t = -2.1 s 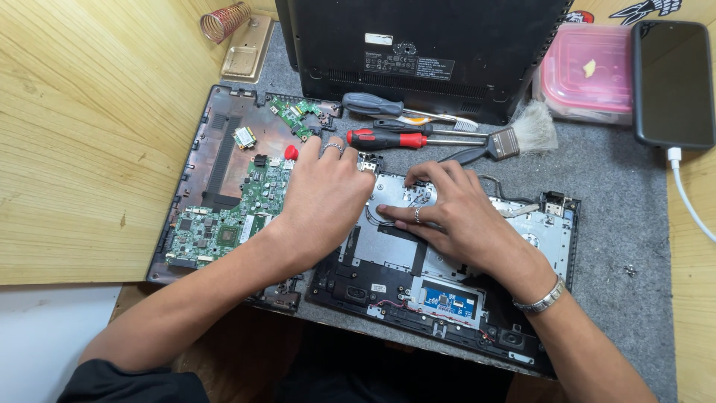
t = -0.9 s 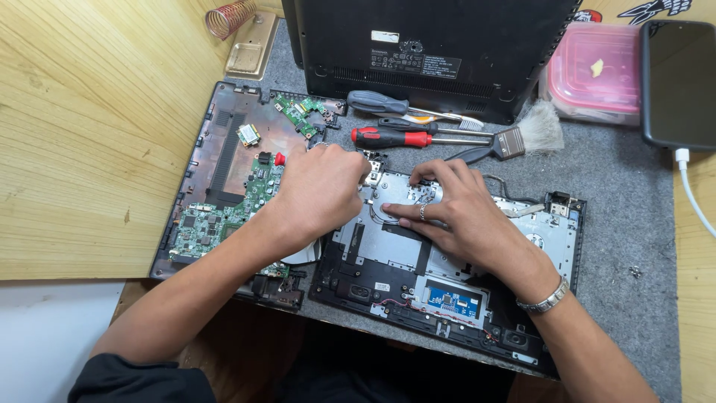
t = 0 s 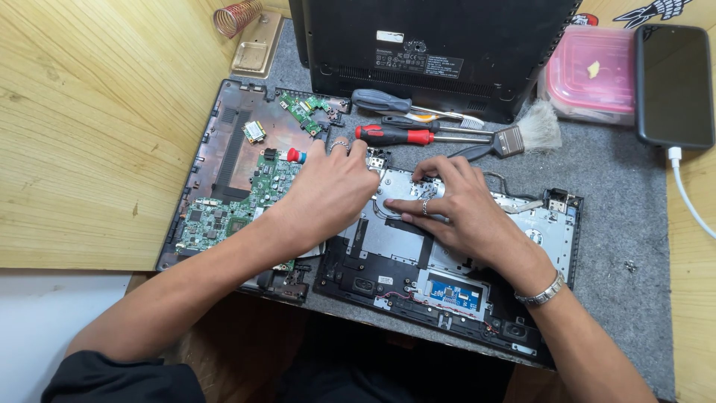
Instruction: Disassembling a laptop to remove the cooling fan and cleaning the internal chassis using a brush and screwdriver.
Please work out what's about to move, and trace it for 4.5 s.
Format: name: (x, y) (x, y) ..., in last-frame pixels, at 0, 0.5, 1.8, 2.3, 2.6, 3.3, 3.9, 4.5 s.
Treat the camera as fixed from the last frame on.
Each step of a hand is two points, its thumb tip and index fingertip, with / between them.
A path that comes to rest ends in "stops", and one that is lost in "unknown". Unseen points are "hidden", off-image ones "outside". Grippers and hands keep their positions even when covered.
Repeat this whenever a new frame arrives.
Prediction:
left hand: (345, 182)/(366, 179) (356, 182)/(365, 184) (340, 202)/(360, 200) (343, 201)/(363, 204) (342, 203)/(361, 202) (345, 204)/(365, 206) (344, 205)/(365, 209) (349, 240)/(371, 220)

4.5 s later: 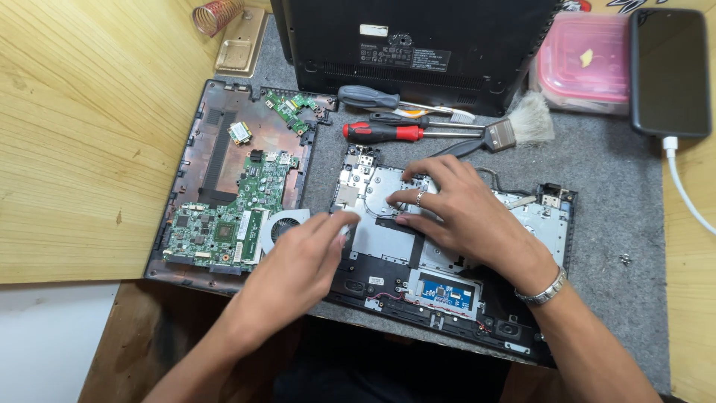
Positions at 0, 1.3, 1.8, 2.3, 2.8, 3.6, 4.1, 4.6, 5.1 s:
small teal screwdriver with red cap: hidden (455, 177) (555, 166) (530, 183) (523, 164) stops
orange and white toothbrush: (427, 113) (427, 113) (427, 113) (427, 113) (427, 113) (433, 116) (460, 95) (498, 202) (522, 284)
grey-handled screwdriver: (381, 100) (381, 100) (381, 100) (381, 100) (403, 113) (435, 133) (440, 136) (398, 114) (398, 114)
left hand: (338, 241)/(360, 219) (484, 192)/(498, 187) (565, 164)/(576, 158) (376, 124)/(385, 114) (400, 116)/(401, 105) (416, 119)/(415, 113) (455, 92)/(457, 92) (484, 216)/(484, 210) (392, 238)/(416, 220)
right hand: (400, 219)/(390, 201) (642, 164)/(639, 159) (625, 180)/(618, 178) (549, 186)/(544, 181) (524, 196)/(520, 190) (520, 199)/(515, 193) (521, 199)/(520, 190) (511, 233)/(510, 202) (527, 303)/(532, 288)

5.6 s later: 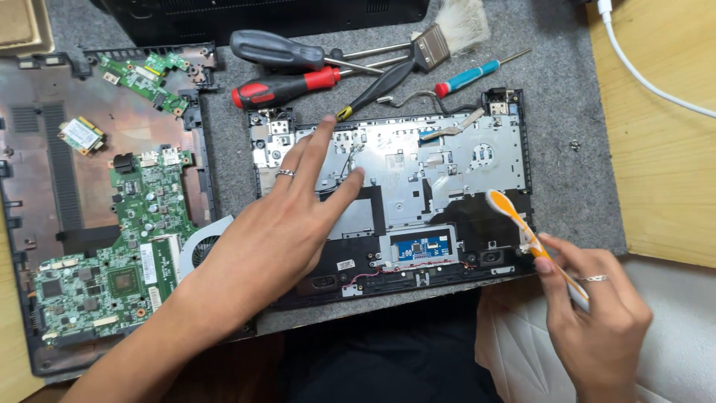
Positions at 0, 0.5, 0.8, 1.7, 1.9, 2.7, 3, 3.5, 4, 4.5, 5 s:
orange and white toothbrush: (535, 243) (524, 235) (524, 233) (447, 200) (451, 188) (423, 181) (451, 179) (477, 162) (494, 144) (504, 156) (517, 155)
left hand: (296, 219)/(353, 173) (330, 247)/(363, 199) (332, 212)/(338, 189) (322, 218)/(330, 196) (323, 219)/(334, 194) (323, 215)/(333, 190) (324, 216)/(331, 195) (325, 217)/(335, 194) (323, 216)/(334, 193) (322, 226)/(339, 195) (318, 222)/(331, 196)
right hand: (545, 256)/(547, 238) (516, 244)/(518, 205) (529, 250)/(529, 218) (479, 214)/(459, 198) (470, 202)/(461, 180) (462, 194)/(430, 177) (474, 195)/(458, 172) (495, 182)/(483, 159) (507, 165)/(501, 147) (517, 186)/(512, 160) (528, 190)/(524, 159)

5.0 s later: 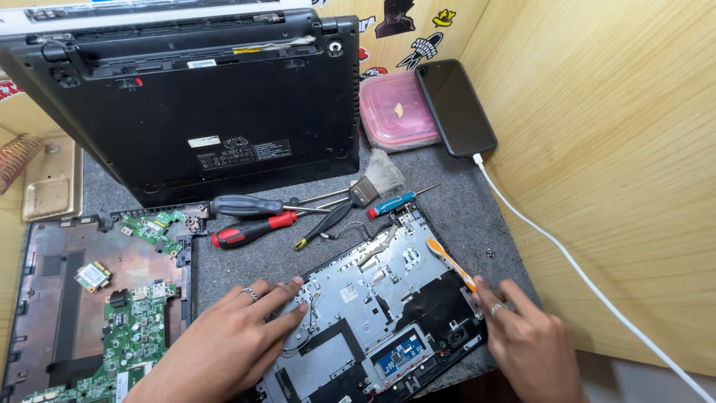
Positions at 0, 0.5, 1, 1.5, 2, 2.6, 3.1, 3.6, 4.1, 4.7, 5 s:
orange and white toothbrush: (464, 275) (462, 272) (449, 260) (435, 144) (422, 170) (451, 285) (435, 288) (437, 276) (443, 250) (475, 284) (470, 273)
right hand: (479, 306)/(472, 278) (473, 302)/(469, 279) (461, 286)/(458, 266) (442, 162)/(446, 155) (430, 183)/(431, 176) (467, 308)/(463, 299) (454, 310)/(445, 292) (463, 298)/(448, 279) (456, 267)/(455, 261) (492, 308)/(490, 299) (485, 296)/(481, 288)

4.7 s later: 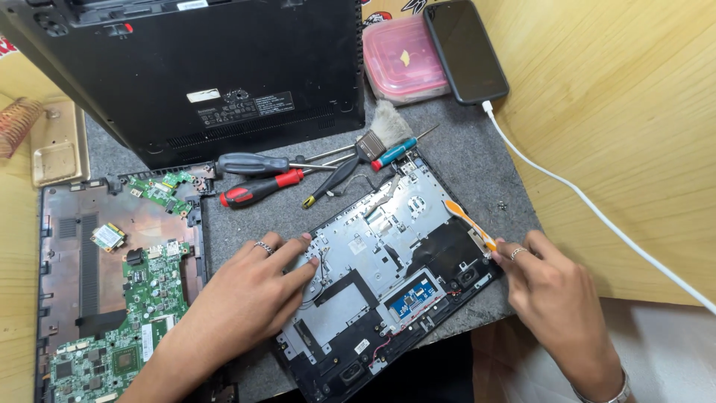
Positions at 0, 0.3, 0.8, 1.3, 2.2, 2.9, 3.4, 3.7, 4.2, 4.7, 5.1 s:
orange and white toothbrush: (483, 237) (478, 226) (489, 233) (465, 205) (433, 244) (453, 216) (450, 246) (449, 257) (462, 275) (470, 285) (460, 289)
right hand: (500, 260)/(498, 251) (493, 248)/(490, 241) (503, 254)/(500, 243) (484, 224)/(477, 221) (449, 266)/(441, 247) (466, 239)/(464, 225) (471, 272)/(461, 252) (477, 286)/(460, 260) (497, 309)/(473, 275) (498, 316)/(481, 289) (487, 320)/(470, 291)

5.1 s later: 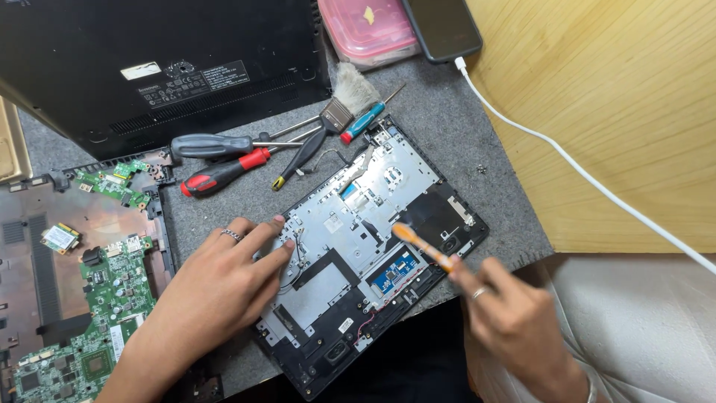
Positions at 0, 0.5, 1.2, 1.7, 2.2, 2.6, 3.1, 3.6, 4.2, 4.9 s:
orange and white toothbrush: (442, 259) (422, 269) (419, 250) (401, 236) (417, 251) (406, 233) (416, 253) (407, 231) (427, 246) (425, 260)
right hand: (470, 287)/(452, 260) (440, 298)/(433, 269) (451, 283)/(430, 251) (417, 257)/(414, 235) (439, 279)/(427, 252) (423, 259)/(422, 243) (438, 287)/(430, 258) (421, 259)/(422, 235) (452, 282)/(439, 260) (452, 301)/(429, 264)

